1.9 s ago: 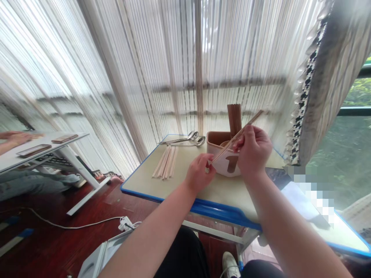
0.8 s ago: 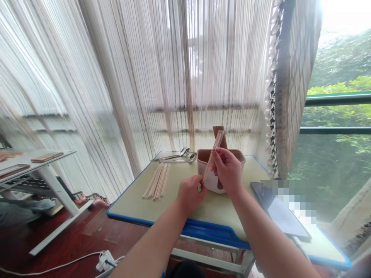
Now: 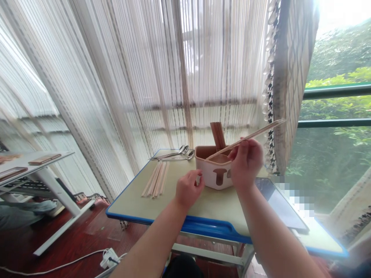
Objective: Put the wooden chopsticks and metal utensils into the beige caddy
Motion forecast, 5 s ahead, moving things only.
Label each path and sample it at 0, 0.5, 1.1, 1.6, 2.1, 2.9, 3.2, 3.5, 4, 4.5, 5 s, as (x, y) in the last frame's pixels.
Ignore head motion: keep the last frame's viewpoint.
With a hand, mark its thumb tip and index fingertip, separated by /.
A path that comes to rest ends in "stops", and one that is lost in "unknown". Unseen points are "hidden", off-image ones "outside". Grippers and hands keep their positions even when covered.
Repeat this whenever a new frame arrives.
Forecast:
light wooden chopsticks: (245, 141) (231, 140) (206, 148) (203, 150) (205, 150) stops
left hand: (200, 178)/(202, 173) (198, 177)/(201, 172) (200, 150)/(196, 136) (204, 152)/(206, 150) (206, 152)/(205, 151) (202, 151)/(204, 149) (200, 152)/(201, 150) (208, 154)/(207, 153) (207, 154)/(207, 153) (207, 155)/(207, 153) (193, 155)/(189, 150)
right hand: (243, 143)/(240, 142) (234, 141)/(230, 141) (209, 154)/(206, 154) (208, 155)/(206, 156) (216, 156)/(209, 156) (214, 157)/(208, 158) (213, 157)/(209, 157) (215, 157)/(208, 157) (216, 157)/(209, 157) (215, 156)/(209, 156) (215, 158)/(210, 150)

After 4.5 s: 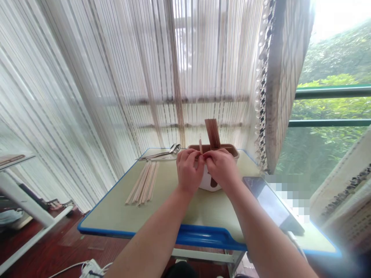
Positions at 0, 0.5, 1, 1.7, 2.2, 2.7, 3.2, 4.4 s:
light wooden chopsticks: hidden hidden hidden (146, 180) (162, 166) (185, 167) (217, 144) (212, 142)
left hand: (201, 157)/(201, 154) (186, 157)/(181, 151) (155, 187)/(150, 184) (149, 190)/(152, 189) (156, 180)/(158, 182) (171, 189)/(172, 189) (208, 170)/(209, 170) (201, 158)/(197, 147)
right hand: (209, 158)/(203, 158) (210, 159)/(205, 152) (169, 194)/(162, 188) (168, 194)/(166, 191) (172, 189)/(170, 180) (185, 173)/(182, 171) (214, 157)/(212, 148) (214, 147)/(211, 145)

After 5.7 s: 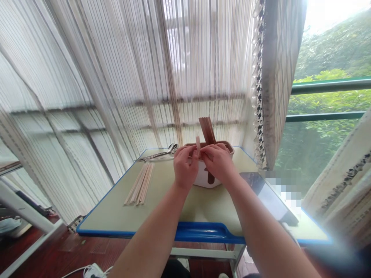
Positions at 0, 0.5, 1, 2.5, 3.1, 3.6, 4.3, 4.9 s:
left hand: (196, 151)/(198, 147) (198, 150)/(198, 147) (196, 150)/(197, 146) (197, 151)/(196, 149) (199, 152)/(196, 150) (197, 152)/(194, 150) (188, 154)/(185, 150) (155, 184)/(157, 182)
right hand: (203, 153)/(199, 153) (203, 152)/(200, 151) (202, 153)/(200, 153) (204, 151)/(203, 152) (204, 153)/(201, 151) (204, 152)/(202, 150) (209, 151)/(205, 147) (179, 181)/(171, 176)

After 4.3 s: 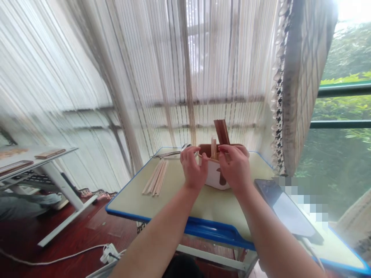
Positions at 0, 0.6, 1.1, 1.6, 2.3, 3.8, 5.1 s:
light wooden chopsticks: hidden hidden (159, 177) (189, 157) (233, 150) (239, 153) (209, 152)
left hand: (202, 154)/(199, 151) (169, 180)/(170, 178) (167, 181)/(166, 175) (178, 173)/(181, 167) (193, 176)/(191, 167) (214, 163)/(212, 156) (189, 158)/(182, 153)
right hand: (222, 153)/(219, 149) (192, 179)/(185, 173) (193, 176)/(188, 171) (195, 168)/(194, 163) (248, 146)/(237, 145) (237, 148)/(240, 149) (210, 156)/(213, 151)

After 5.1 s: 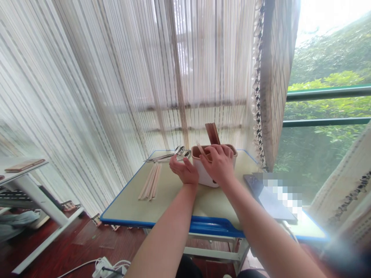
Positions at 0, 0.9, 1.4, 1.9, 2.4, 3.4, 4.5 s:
light wooden chopsticks: hidden hidden (154, 175) (157, 177) (170, 166) (187, 173) (233, 132)
left hand: (184, 159)/(177, 154) (172, 164)/(167, 163) (158, 183)/(152, 183) (153, 183)/(154, 185) (163, 177)/(164, 178) (178, 187)/(177, 182) (181, 184)/(181, 184)
right hand: (203, 156)/(206, 151) (199, 174)/(194, 169) (182, 190)/(179, 192) (181, 190)/(177, 182) (180, 185)/(179, 183) (187, 171)/(187, 173) (229, 135)/(223, 134)

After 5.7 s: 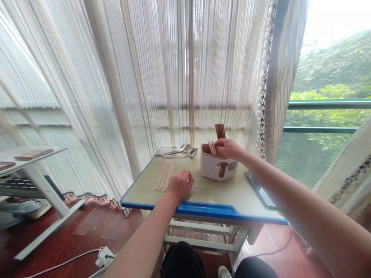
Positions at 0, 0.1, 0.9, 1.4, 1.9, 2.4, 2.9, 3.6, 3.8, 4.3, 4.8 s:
light wooden chopsticks: hidden hidden hidden (175, 169) (180, 169) (182, 166) (187, 158) (196, 124) (211, 118) (211, 130) (209, 142)
left hand: (190, 176)/(190, 178) (189, 175)/(189, 178) (172, 175)/(174, 174) (172, 176)/(175, 177) (179, 176)/(178, 177) (176, 172)/(176, 172) (179, 167)/(179, 168) (184, 169)/(181, 161) (184, 169)/(183, 163) (198, 143)/(197, 140) (199, 150)/(198, 148)
right hand: (217, 147)/(213, 148) (216, 144)/(213, 145) (190, 174)/(188, 171) (192, 174)/(191, 173) (192, 174)/(191, 173) (192, 174)/(192, 174) (194, 162)/(192, 161) (201, 112)/(201, 123) (217, 104)/(216, 116) (210, 120)/(212, 126) (208, 134)/(208, 134)

